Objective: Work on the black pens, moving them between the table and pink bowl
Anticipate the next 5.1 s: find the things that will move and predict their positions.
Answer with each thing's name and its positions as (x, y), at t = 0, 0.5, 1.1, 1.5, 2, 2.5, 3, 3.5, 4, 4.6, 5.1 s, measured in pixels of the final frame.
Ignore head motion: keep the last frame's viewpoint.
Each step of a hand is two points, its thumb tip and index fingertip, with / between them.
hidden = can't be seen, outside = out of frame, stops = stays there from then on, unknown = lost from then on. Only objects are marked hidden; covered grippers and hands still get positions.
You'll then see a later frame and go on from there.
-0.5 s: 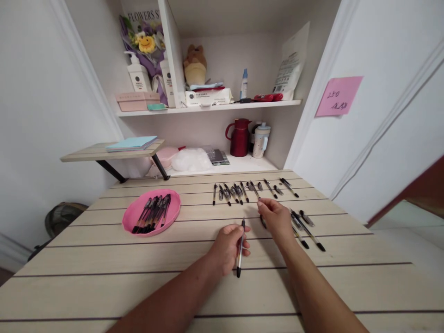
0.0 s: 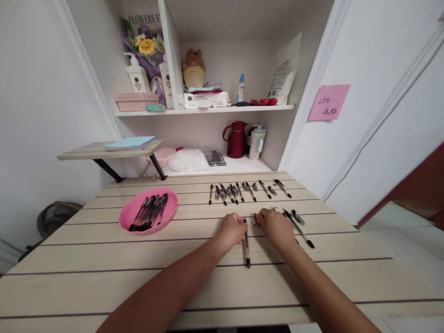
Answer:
black pen: (246, 244) (253, 237) (251, 235) (249, 227) (256, 226) stops
black pen: hidden hidden hidden hidden hidden hidden hidden (207, 217) (224, 228) (220, 235) (230, 241)
clear pen cap with black clip: hidden hidden hidden hidden hidden hidden hidden (216, 202) (232, 211) (226, 216) (244, 204)
left hand: (248, 229)/(247, 225) (251, 222)/(253, 222) (216, 211)/(216, 212) (179, 222)/(178, 224) (169, 234)/(169, 233) (155, 215)/(156, 212) (155, 215)/(152, 218) (204, 221)/(204, 223) (229, 220)/(230, 224) (227, 224)/(229, 229) (234, 235)/(239, 240)
right hand: (259, 216)/(261, 222) (267, 219)/(267, 227) (266, 240)/(266, 246) (257, 246)/(253, 238) (264, 242)/(261, 237) (252, 246)/(253, 247) (207, 249)/(210, 249) (230, 204)/(222, 209) (237, 201)/(231, 206) (229, 206)/(222, 212) (251, 195)/(243, 197)

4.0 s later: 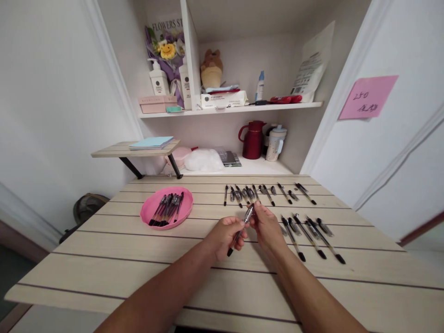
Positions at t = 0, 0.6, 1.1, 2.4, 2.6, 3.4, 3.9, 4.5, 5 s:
black pen: (241, 230) (234, 231) (244, 240) (235, 241) (237, 242) (240, 241) (242, 242) (243, 242) (249, 250)
clear pen cap with black clip: (249, 214) (243, 218) (263, 207) (261, 223) hidden hidden hidden hidden (269, 224)
left hand: (247, 223)/(247, 227) (244, 227)/(246, 232) (251, 239)/(256, 245) (249, 233)/(246, 233) (251, 235)/(248, 235) (248, 231)/(253, 236) (249, 231)/(255, 237) (251, 232)/(253, 235) (254, 235)/(257, 238)
right hand: (256, 203)/(248, 208) (246, 208)/(239, 213) (271, 198)/(261, 200) (264, 225)/(269, 228) (261, 219)/(267, 228) (254, 214)/(250, 222) (252, 219)/(250, 227) (254, 216)/(248, 223) (268, 210)/(266, 211)

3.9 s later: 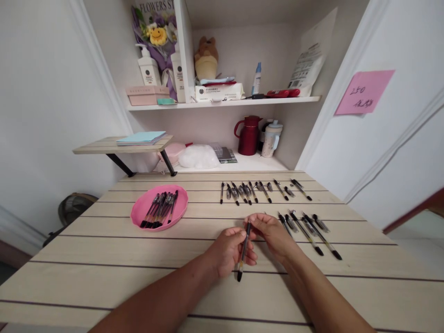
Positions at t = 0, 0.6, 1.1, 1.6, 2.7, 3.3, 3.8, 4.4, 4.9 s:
black pen: (243, 251) (245, 251) (251, 258) (254, 251) (271, 243) stops
black pen: hidden hidden hidden hidden hidden hidden hidden (217, 218) (239, 236)
clear pen cap with black clip: hidden hidden hidden hidden hidden hidden hidden (224, 203) (250, 213)
left hand: (247, 231)/(253, 237) (249, 232)/(251, 235) (252, 236)/(255, 238) (253, 228)/(251, 231) (264, 222)/(259, 216) (181, 199)/(182, 198) unknown
right hand: (250, 218)/(248, 227) (252, 216)/(246, 223) (266, 208)/(264, 209) (259, 223)/(258, 226) (296, 224)/(292, 225) (279, 229)/(275, 231) (213, 248)/(213, 250) (244, 209)/(233, 213) (258, 202)/(249, 203)

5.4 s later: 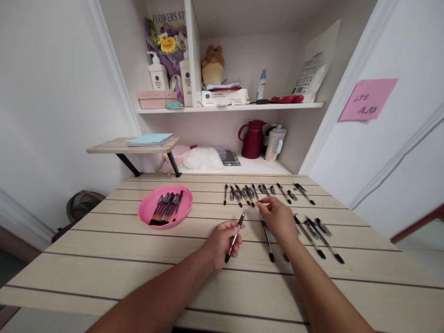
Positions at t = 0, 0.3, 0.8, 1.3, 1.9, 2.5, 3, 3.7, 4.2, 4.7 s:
black pen: (234, 238) (235, 237) (239, 240) (236, 244) (236, 247) (241, 245) (234, 254) (232, 252) (242, 242) (252, 240)
clear pen cap with black clip: (262, 204) (250, 219) (255, 225) stops
left hand: (241, 229)/(243, 227) (241, 228)/(243, 227) (245, 230)/(244, 230) (243, 227)/(246, 235) (243, 228)/(247, 237) (247, 233)/(251, 241) (244, 227)/(248, 231) (242, 235)/(244, 230) (244, 227)/(245, 225) (250, 225)/(246, 216)
right hand: (260, 203)/(263, 203) (250, 217)/(254, 219) (257, 210)/(259, 223) (248, 214)/(242, 217) (247, 217)/(245, 225) (263, 205)/(261, 206) (244, 219)/(243, 222) (248, 221)/(251, 226) (281, 217)/(280, 224) (336, 229)/(335, 231)

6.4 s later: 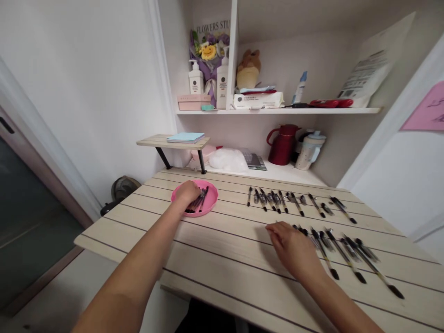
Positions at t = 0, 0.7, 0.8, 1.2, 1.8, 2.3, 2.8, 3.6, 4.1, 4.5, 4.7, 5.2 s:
black pen: hidden (254, 218) (256, 220) (255, 232) (251, 232) (252, 230) (251, 230) (251, 230) (252, 237) (252, 234) (252, 240) (261, 240)
clear pen cap with black clip: hidden (261, 212) (262, 215) (288, 205) (271, 218) hidden hidden hidden (272, 226) stops
left hand: (201, 194)/(200, 198) (259, 225)/(261, 226) (259, 227)/(265, 233) (261, 230)/(267, 234) (259, 229)/(260, 231) (261, 226)/(260, 231) (259, 223)/(262, 231) (259, 224)/(264, 232) (261, 229)/(266, 239) (260, 227)/(262, 232) (260, 232)/(261, 231) (261, 229)/(263, 225)
right hand: (274, 233)/(266, 233) (267, 206)/(267, 218) (267, 209)/(267, 221) (297, 200)/(292, 206) (269, 218)/(273, 223) (262, 212)/(269, 224) (262, 214)/(258, 219) (265, 211)/(259, 218) (278, 205)/(276, 207) (266, 221)/(267, 227) (266, 221)/(268, 226) (278, 214)/(279, 222)

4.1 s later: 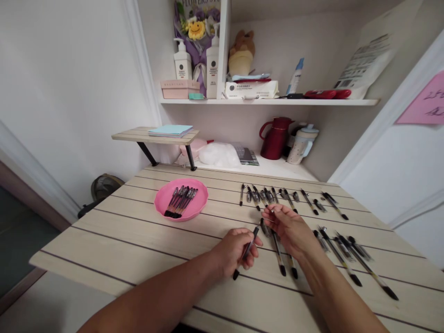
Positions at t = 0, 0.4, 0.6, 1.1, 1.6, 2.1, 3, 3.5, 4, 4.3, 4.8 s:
black pen: (246, 253) (246, 249) (246, 255) (255, 252) (259, 246) (260, 252) stops
black pen: hidden hidden hidden hidden hidden hidden hidden (221, 204) (241, 237) (237, 237) (228, 231)
clear pen cap with black clip: hidden hidden hidden hidden hidden hidden hidden (229, 188) (253, 218) (284, 203) (248, 207)
left hand: (254, 235)/(260, 245) (254, 232)/(255, 237) (253, 237)/(254, 236) (254, 232)/(256, 228) (254, 223)/(253, 219) (185, 205)/(184, 204) (190, 205)/(190, 202) (221, 205)/(220, 204) (252, 230)/(248, 233) (246, 227)/(246, 231) (233, 216)/(235, 219)
right hand: (274, 207)/(270, 208) (259, 223)/(260, 229) (259, 223)/(261, 228) (272, 215)/(272, 223) (273, 214)/(273, 221) (255, 250)/(256, 254) (257, 255)/(257, 265) (251, 217)/(248, 226) (260, 204)/(259, 211) (290, 197)/(287, 199) (249, 206)/(252, 212)

